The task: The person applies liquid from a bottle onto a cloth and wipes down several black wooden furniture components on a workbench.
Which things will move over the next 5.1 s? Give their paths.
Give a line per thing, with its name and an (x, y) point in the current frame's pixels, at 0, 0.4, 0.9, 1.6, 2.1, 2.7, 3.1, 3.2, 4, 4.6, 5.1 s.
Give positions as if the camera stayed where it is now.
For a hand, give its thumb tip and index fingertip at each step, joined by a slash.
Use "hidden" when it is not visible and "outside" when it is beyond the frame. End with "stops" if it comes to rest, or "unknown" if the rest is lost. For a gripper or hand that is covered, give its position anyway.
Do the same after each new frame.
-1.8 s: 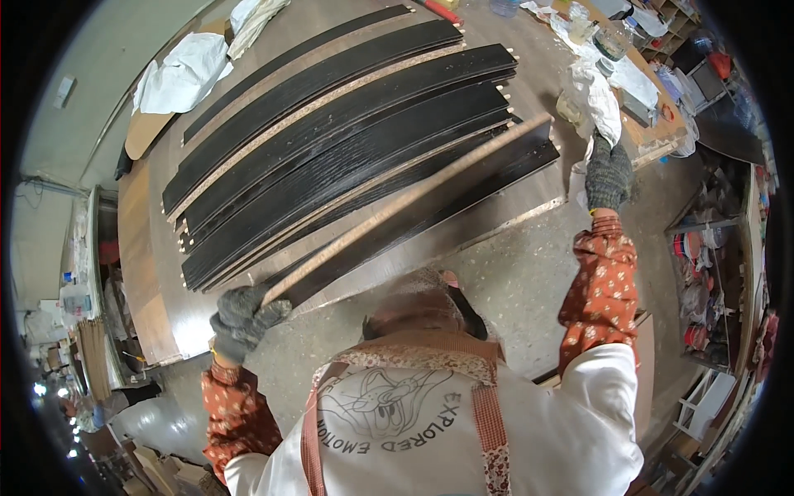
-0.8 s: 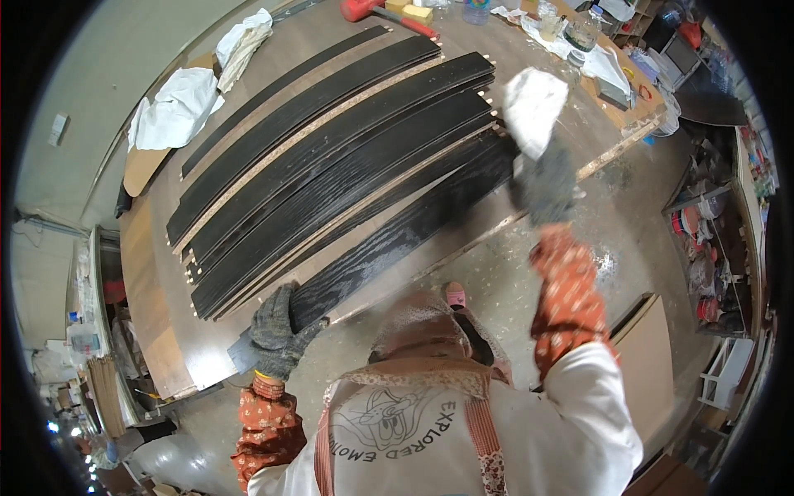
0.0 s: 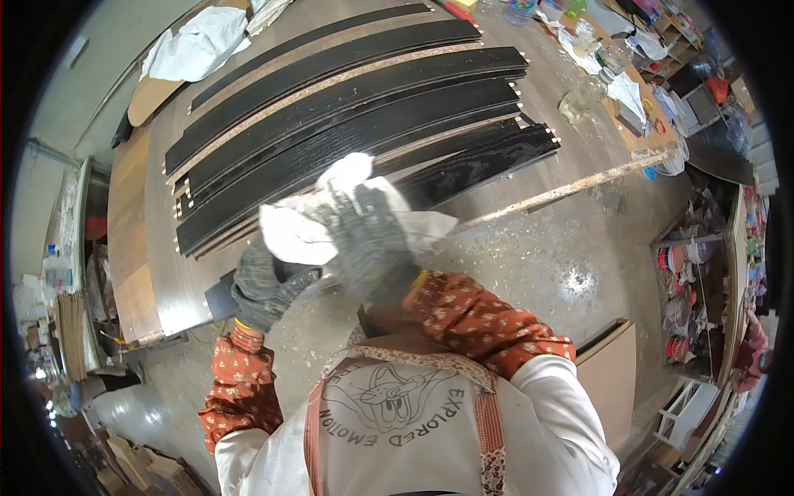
white wiping cloth: (335, 217) (360, 213) (281, 253) (214, 293) (210, 279) (285, 212) (301, 205) (302, 207) (288, 222) (270, 225) (285, 229)
black wood-grain plank: (407, 195) (395, 207) (372, 218) (332, 233) (339, 227) (395, 199) (415, 193) (420, 192) (403, 214) (404, 210) (382, 214)
thin dark scraper blade: hidden hidden hidden hidden hidden (537, 123) (537, 123) (537, 123) (576, 148) (579, 170) (473, 165)
left hand: (318, 275)/(278, 219) (392, 229)/(350, 198) (283, 264)/(277, 252) (210, 305)/(197, 302) (233, 302)/(218, 288) (300, 242)/(283, 216) (332, 244)/(309, 212) (344, 251)/(310, 211) (332, 268)/(291, 225) (278, 262)/(263, 224) (306, 272)/(284, 224)
right hand: (383, 203)/(355, 183) (404, 209)/(387, 167) (447, 185)/(432, 146) (451, 184)/(440, 143) (465, 180)/(455, 140) (508, 172)/(510, 144) (600, 154)/(606, 146) (599, 135)/(606, 132) (576, 161)/(571, 148) (589, 186)/(574, 171) (480, 181)/(477, 164)

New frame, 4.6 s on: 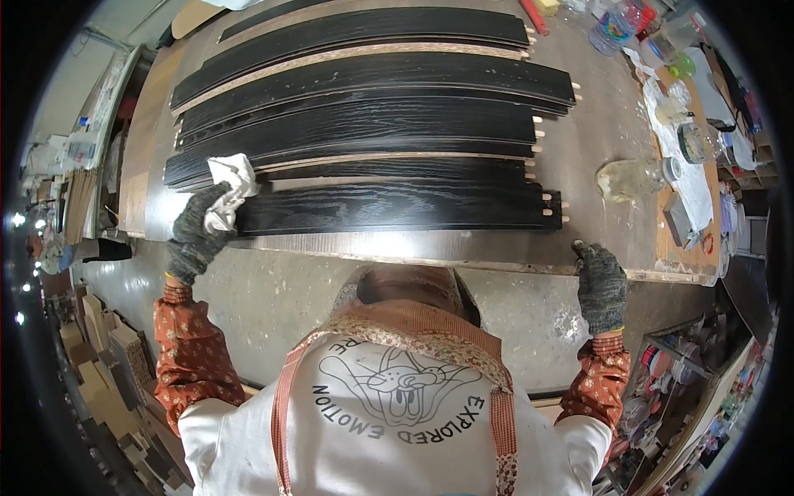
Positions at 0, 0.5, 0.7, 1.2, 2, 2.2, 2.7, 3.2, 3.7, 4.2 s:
white wiping cloth: (230, 186) (239, 194) (242, 197) (236, 196) (240, 189) (182, 203) (175, 223) (186, 216) (188, 215) (460, 183)
black wood-grain plank: (366, 206) (331, 208) (318, 212) (289, 210) (279, 217) (237, 219) (238, 217) (261, 213) (321, 207) (337, 200)
thin dark scraper blade: (578, 247) (421, 204) (417, 195) (428, 195) (316, 182) (390, 174) hidden hidden hidden (595, 219)
left hand: (228, 221)/(222, 185) (252, 236)/(240, 190) (258, 232)/(246, 194) (257, 235)/(243, 197) (265, 241)/(251, 199) (203, 235)/(179, 204) (191, 246)/(182, 219) (193, 236)/(189, 218) (191, 234)/(178, 218) (374, 201)/(360, 169)
right hand: (586, 266)/(577, 242) (432, 218)/(438, 197) (426, 214)/(437, 190) (435, 210)/(449, 189) (325, 209)/(316, 183) (396, 190)/(400, 171) (258, 204)/(251, 185) (199, 238)/(194, 212) (572, 190)/(582, 186) (488, 163)/(487, 143)

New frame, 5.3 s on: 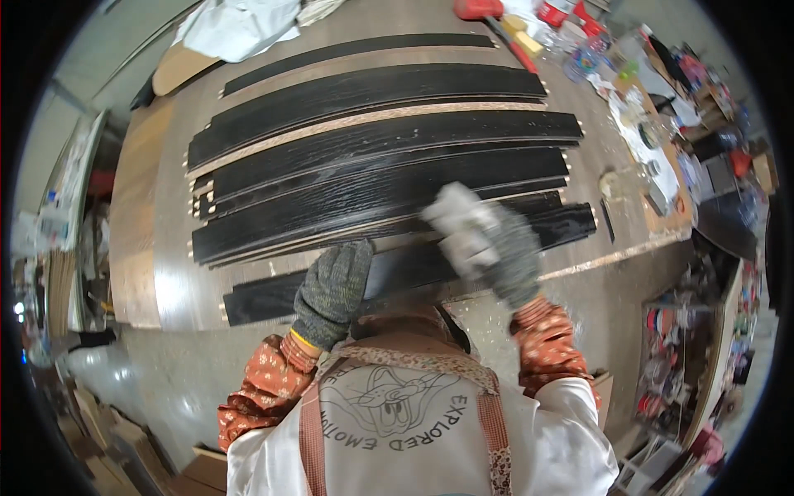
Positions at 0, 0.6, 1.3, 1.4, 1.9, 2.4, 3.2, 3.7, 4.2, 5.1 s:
white wiping cloth: (462, 227) (508, 224) (456, 113) (416, 145) (575, 162) stops
black wood-grain plank: (407, 265) (416, 250) (371, 173) (366, 161) (361, 107) (335, 25) (333, 60) (335, 59) (326, 61) (344, 57)
left hand: (381, 297)/(368, 245) (317, 265)/(327, 224) (295, 178)/(315, 132) (292, 184)/(311, 134) (274, 193)/(286, 149) (283, 56)/(283, 16) (279, 92)/(280, 65) (251, 102)/(243, 81) (350, 61)/(349, 53) (263, 74)/(250, 66)
right hand: (473, 248)/(478, 213) (514, 253)/(519, 219) (505, 164)/(486, 112) (472, 172)/(448, 130) (466, 108)/(446, 60) (413, 35)/outside (394, 62)/(385, 37) (397, 60)/(403, 35) (372, 66)/(372, 38) (372, 73)/(357, 48)

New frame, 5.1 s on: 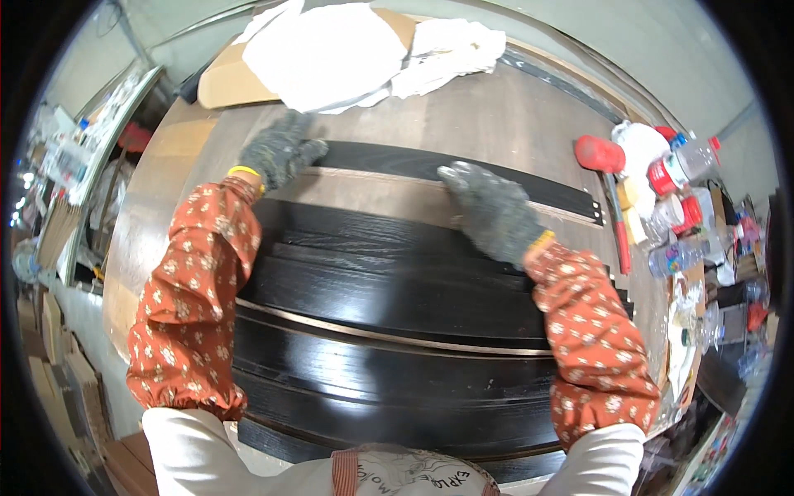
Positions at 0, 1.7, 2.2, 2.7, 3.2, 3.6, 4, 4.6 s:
white wiping cloth: (614, 409) (614, 409) (614, 409) (614, 409) (622, 436) (533, 461) (613, 470) outside
black wood-grain plank: (428, 165) (442, 167) (439, 131) stops
black wood-grain plank: (509, 469) (509, 469) (509, 469) (509, 469) (444, 470) (448, 468) (477, 470) (435, 439)
left hand: (320, 153)/(308, 127) (254, 150)/(274, 138) (226, 298)/(223, 250) (323, 467)/(323, 445) (366, 461)/(383, 426) (365, 458)/(385, 434) (396, 473)/(412, 453) (567, 474)/(572, 472)
right hand: (457, 217)/(452, 177) (595, 201)/(610, 194) (635, 402)/(646, 381) (585, 432)/(614, 419) (650, 424)/(658, 412) (484, 451)/(505, 431) (613, 460)/(626, 445) (560, 419)/(570, 403)

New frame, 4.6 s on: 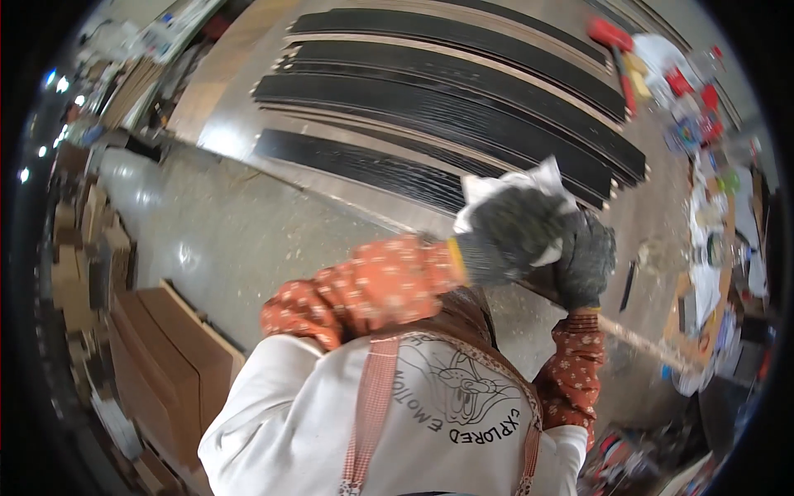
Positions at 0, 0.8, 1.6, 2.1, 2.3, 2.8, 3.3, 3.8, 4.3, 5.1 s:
white wiping cloth: (515, 205) (310, 120) (308, 55) (289, 64) stops
black wood-grain plank: (428, 186) (443, 195) (458, 200) (458, 200) (458, 204) (458, 208) (437, 197) (416, 188) (405, 185) (408, 190)
thin dark scraper blade: (628, 285) hidden (596, 296) (616, 282) (604, 264) (607, 263) hidden hidden hidden hidden
left hand: (568, 234)/(573, 223) (342, 144)/(351, 124) (300, 78)/(300, 38) (313, 130)/(319, 91) (319, 178)/(332, 128) (335, 189)/(349, 140) (338, 187)/(352, 139) (270, 171)/(280, 134) stops
right hand: (567, 227)/(577, 207) (611, 254)/(629, 244) (591, 319)/(601, 302) (610, 299)/(615, 291) (600, 279)/(607, 260) (595, 276)/(610, 260) (501, 220)/(511, 206) (375, 185)/(379, 182) (310, 169)/(312, 162) (516, 215)/(522, 211)

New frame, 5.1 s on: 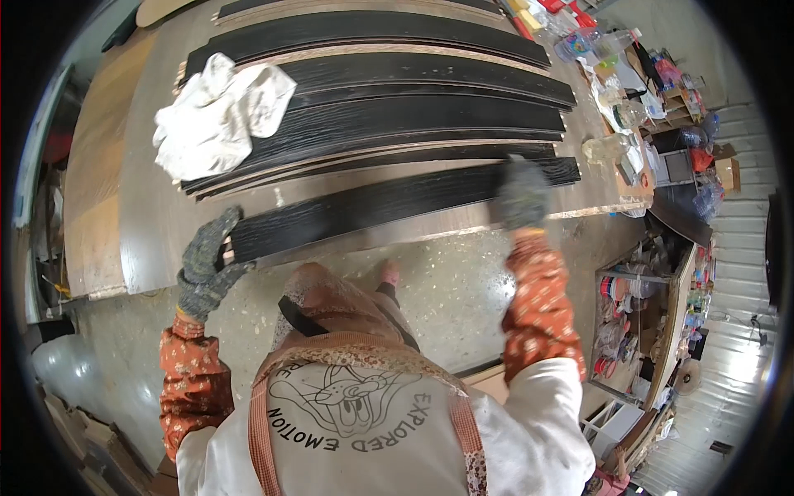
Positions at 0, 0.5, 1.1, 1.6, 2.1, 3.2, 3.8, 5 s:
black wood-grain plank: (403, 198) (418, 197) (412, 197) (409, 197) (389, 189) (389, 205) (398, 208) (420, 197)
thin dark scraper blade: hidden (505, 171) (559, 160) (504, 165) (407, 180) (455, 171) (282, 240) (552, 178)
left hand: (249, 264)/(236, 215) (244, 272)/(225, 219) (238, 268)/(220, 221) (248, 263)/(228, 212) (257, 252)/(232, 206) (279, 263)/(259, 214) (274, 283)/(249, 225) (279, 267)/(268, 220)
right hand: (505, 173)/(507, 167) (518, 183)/(520, 170) (558, 171)/(561, 168) (388, 214)/(384, 201) (414, 198)/(418, 180) (446, 201)/(448, 181) (293, 253)/(292, 241) (549, 189)/(546, 183)

